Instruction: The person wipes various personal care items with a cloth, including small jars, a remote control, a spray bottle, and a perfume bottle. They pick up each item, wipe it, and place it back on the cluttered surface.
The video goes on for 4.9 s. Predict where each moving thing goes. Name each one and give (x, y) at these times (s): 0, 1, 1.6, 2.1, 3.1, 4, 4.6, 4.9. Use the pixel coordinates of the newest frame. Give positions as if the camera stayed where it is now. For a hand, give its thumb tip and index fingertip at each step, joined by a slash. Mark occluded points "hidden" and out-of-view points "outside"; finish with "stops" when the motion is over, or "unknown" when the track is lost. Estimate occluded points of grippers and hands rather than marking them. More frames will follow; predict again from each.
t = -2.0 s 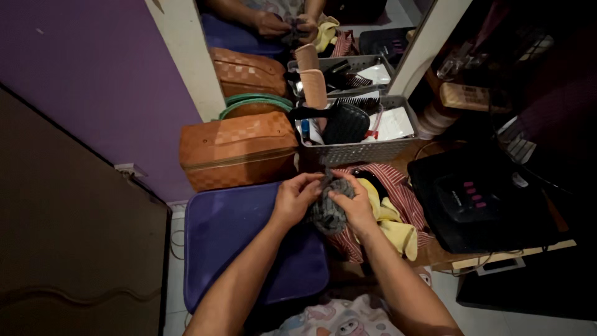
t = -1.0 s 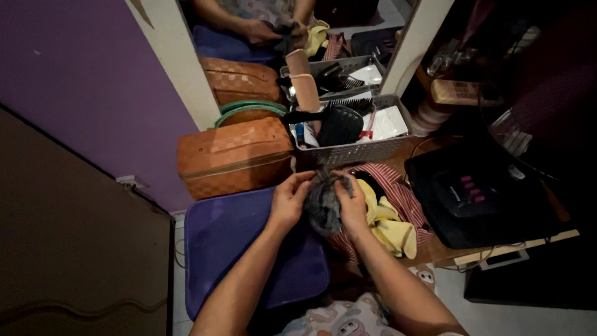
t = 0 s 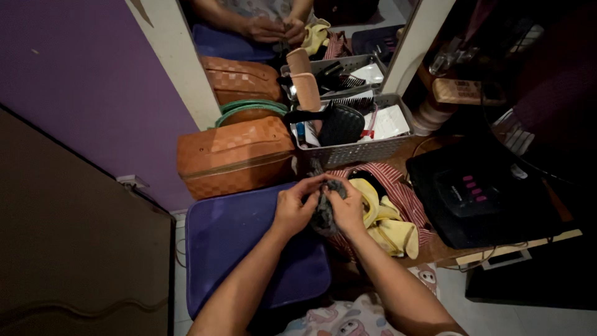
grey cloth: (326, 205) (360, 189) (389, 188) (397, 194) (427, 195) (359, 256) (391, 188) (401, 168)
left hand: (316, 192)/(320, 175) (269, 203)/(276, 191) (235, 216)/(233, 204) (251, 241)/(230, 220) (278, 229)/(269, 219) (338, 253)/(343, 243) (340, 212)/(335, 207) (338, 209)/(335, 206)
right hand: (327, 188)/(326, 177) (382, 168)/(364, 164) (419, 169)/(398, 161) (423, 178)/(408, 168) (456, 183)/(436, 172) (370, 255)/(356, 237) (389, 191)/(391, 176) (410, 174)/(421, 167)

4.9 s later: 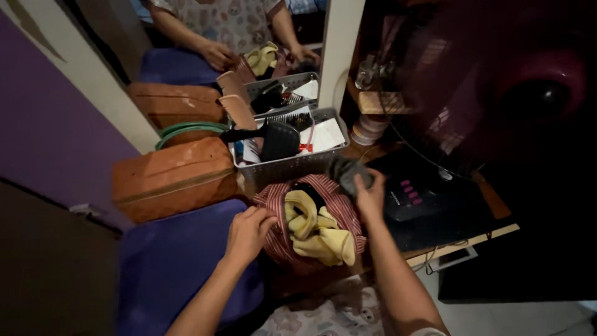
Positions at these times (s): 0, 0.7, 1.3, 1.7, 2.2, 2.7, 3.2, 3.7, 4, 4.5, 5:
grey cloth: (348, 174) hidden hidden hidden hidden hidden (362, 133) (370, 141) (376, 148) (388, 161) (287, 122)
white jar with yellow lid: (371, 125) hidden hidden hidden hidden hidden hidden hidden hidden (368, 153) (330, 147)
left hand: (275, 218)/(272, 216) (290, 197)/(289, 190) (294, 160)/(290, 156) (301, 149)/(300, 145) (302, 147)/(300, 144) (302, 146)/(300, 143) (303, 147)/(301, 144) (300, 148)/(298, 144) (300, 148)/(297, 146) (315, 151)/(313, 138) (289, 150)/(304, 141)
right hand: (356, 179)/(367, 172) (346, 131)/(344, 123) (345, 140)/(347, 133) (350, 119)/(351, 119) (349, 144)/(349, 134) (368, 148)/(373, 146) (368, 134)/(372, 128) (401, 125)/(412, 125) (407, 123)/(421, 124) (362, 168)/(384, 162) (283, 143)/(292, 120)

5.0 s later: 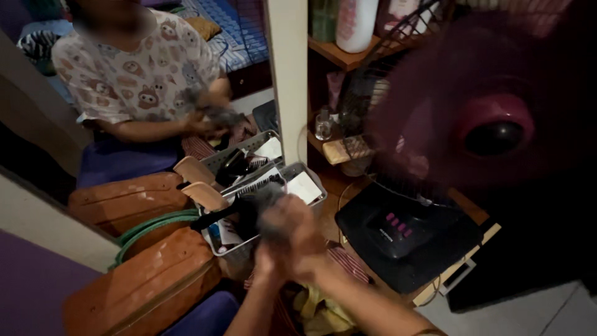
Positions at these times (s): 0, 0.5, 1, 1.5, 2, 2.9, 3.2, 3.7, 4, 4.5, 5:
grey cloth: (271, 207) (286, 197) (303, 226) (320, 243) (381, 213) hidden hidden (342, 229) (303, 220) (316, 200) (319, 218)
white jar with yellow lid: (320, 219) (275, 229) (282, 229) (292, 237) (304, 265) (310, 258) (308, 258) (302, 272) stops
white jar with yellow lid: hidden hidden hidden hidden hidden hidden hidden (315, 228) (275, 216) (289, 223) (290, 220)
left hand: (279, 233)/(288, 216) (288, 236)/(287, 213) (287, 223)/(263, 202) (302, 232)/(282, 200) (313, 253)/(314, 241) (313, 240)/(309, 224) (308, 236)/(306, 223) (302, 232)/(301, 205) (274, 212)/(284, 198) (301, 227)/(286, 198) (289, 209)/(288, 194)
right hand: (272, 231)/(275, 203) (289, 198)/(289, 190) (304, 234)/(292, 201) (316, 242)/(312, 218) (386, 203)/(393, 194) (361, 180)/(372, 173) (361, 179)/(376, 171) (318, 261)/(331, 224) (280, 269)/(275, 232) (308, 177)/(313, 171) (327, 206)/(309, 185)

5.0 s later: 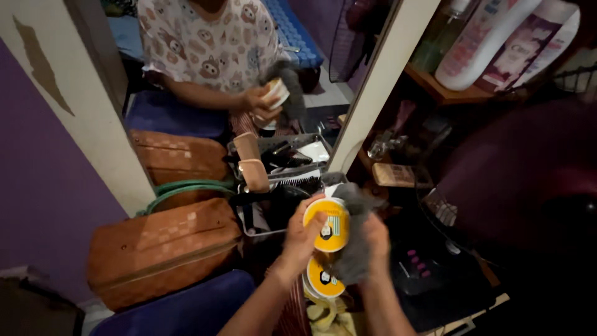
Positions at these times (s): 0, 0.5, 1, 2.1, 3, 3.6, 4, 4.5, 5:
grey cloth: (354, 231) (353, 240) (349, 228) hidden (376, 223) (377, 218) (394, 205) hidden hidden
white jar with yellow lid: (326, 224) (332, 235) (331, 247) (330, 268) (323, 267) stops
white jar with yellow lid: (377, 197) (377, 197) hidden hidden (330, 241) (313, 224) (261, 196) (268, 209) (277, 208)
left hand: (324, 213)/(324, 199) (338, 237)/(327, 213) (320, 227)/(329, 203) (335, 252)/(334, 244) (346, 257)/(347, 219) (315, 216)/(319, 192) (250, 183)/(265, 177) (257, 195)/(268, 190) (275, 196)/(281, 196)
right hand: (369, 222)/(351, 197) (346, 249)/(349, 208) (338, 244)/(342, 217) (364, 190)/(376, 185) (364, 225)/(363, 202) (348, 224)/(359, 200) (379, 205)/(393, 197) (362, 196)/(369, 183) (356, 200)/(361, 183)

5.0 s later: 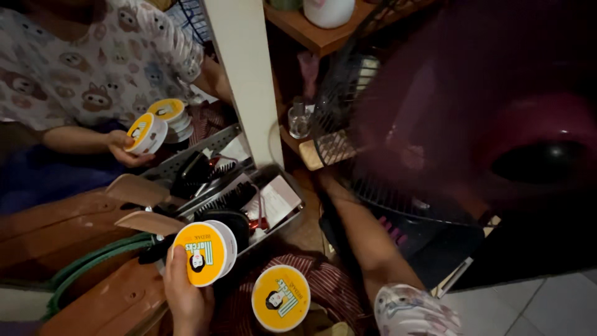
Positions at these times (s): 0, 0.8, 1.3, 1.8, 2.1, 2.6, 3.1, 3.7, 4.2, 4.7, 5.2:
grey cloth: hidden (327, 184) (309, 205) (339, 201) (337, 221) (330, 262) outside stops
white jar with yellow lid: outside outside outside outside outside outside outside (269, 331) (267, 325) (289, 302) (311, 253)
white jar with yellow lid: (281, 298) (281, 298) (281, 298) (281, 298) (281, 298) (281, 298) (281, 298) (279, 299) (233, 277) (233, 291) (229, 306)
white jar with yellow lid: (204, 252) (189, 254) (200, 252) (220, 247) (215, 248) (235, 262) (292, 304) (303, 177) (290, 202) stops
left hand: (185, 253)/(198, 242) (160, 252)/(176, 239) (181, 252)/(179, 225) (201, 243)/(198, 222) (191, 243)/(193, 223) (209, 250)/(215, 226) (274, 284)/(282, 256) outside/(290, 280) (246, 311)/(231, 250) (248, 319)/(227, 250) (250, 326)/(231, 252)
right hand: (311, 179)/(310, 158) (341, 167)/(345, 159) (317, 196)/(311, 188) (336, 203)/(342, 193) (366, 174)/(365, 166) (354, 272)/(342, 259) (303, 286)/(305, 241) (312, 177)/(320, 176) (292, 328)/(285, 275) (300, 304)/(293, 264) (332, 251)/(323, 230)

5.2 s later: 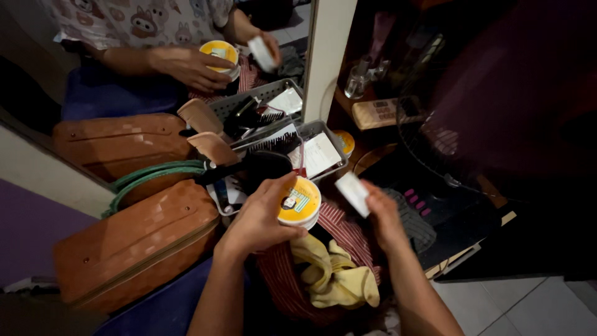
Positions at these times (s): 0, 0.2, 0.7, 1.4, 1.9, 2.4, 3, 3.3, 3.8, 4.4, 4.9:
grey cloth: (410, 222) (410, 222) (410, 222) (410, 222) (410, 222) (410, 222) (385, 208) (387, 116) (366, 122) (312, 175) (321, 179)
white jar with yellow lid: (354, 194) (372, 151) (340, 146) (341, 147) (343, 148) (343, 148) (343, 148) hidden hidden hidden hidden
white jar with yellow lid: (298, 203) (300, 207) (305, 211) (372, 154) (346, 139) (346, 139) (346, 139) (346, 139) (346, 139) (346, 139) hidden
cream remote control: (385, 112) (385, 112) (385, 112) (385, 112) (384, 118) (361, 182) (304, 206) (298, 205) (293, 195) (295, 164) (307, 216)
left hand: (301, 234)/(291, 172) (301, 237)/(292, 175) (300, 239)/(292, 179) (324, 235)/(315, 183) (312, 225)/(306, 186) (319, 201)/(309, 174) (304, 193)/(304, 173) (300, 193)/(297, 172) (293, 185)/(292, 165) (286, 179)/(298, 162) (309, 187)/(311, 176)
right hand: (370, 198)/(361, 184) (368, 154)/(378, 147) (336, 154)/(352, 150) (370, 154)/(374, 154) (405, 136)/(393, 134) (370, 182)/(372, 174) (389, 207)/(391, 198) (384, 131)/(393, 120) (358, 138)/(369, 122) (293, 170)/(299, 150) (325, 142)/(323, 138)

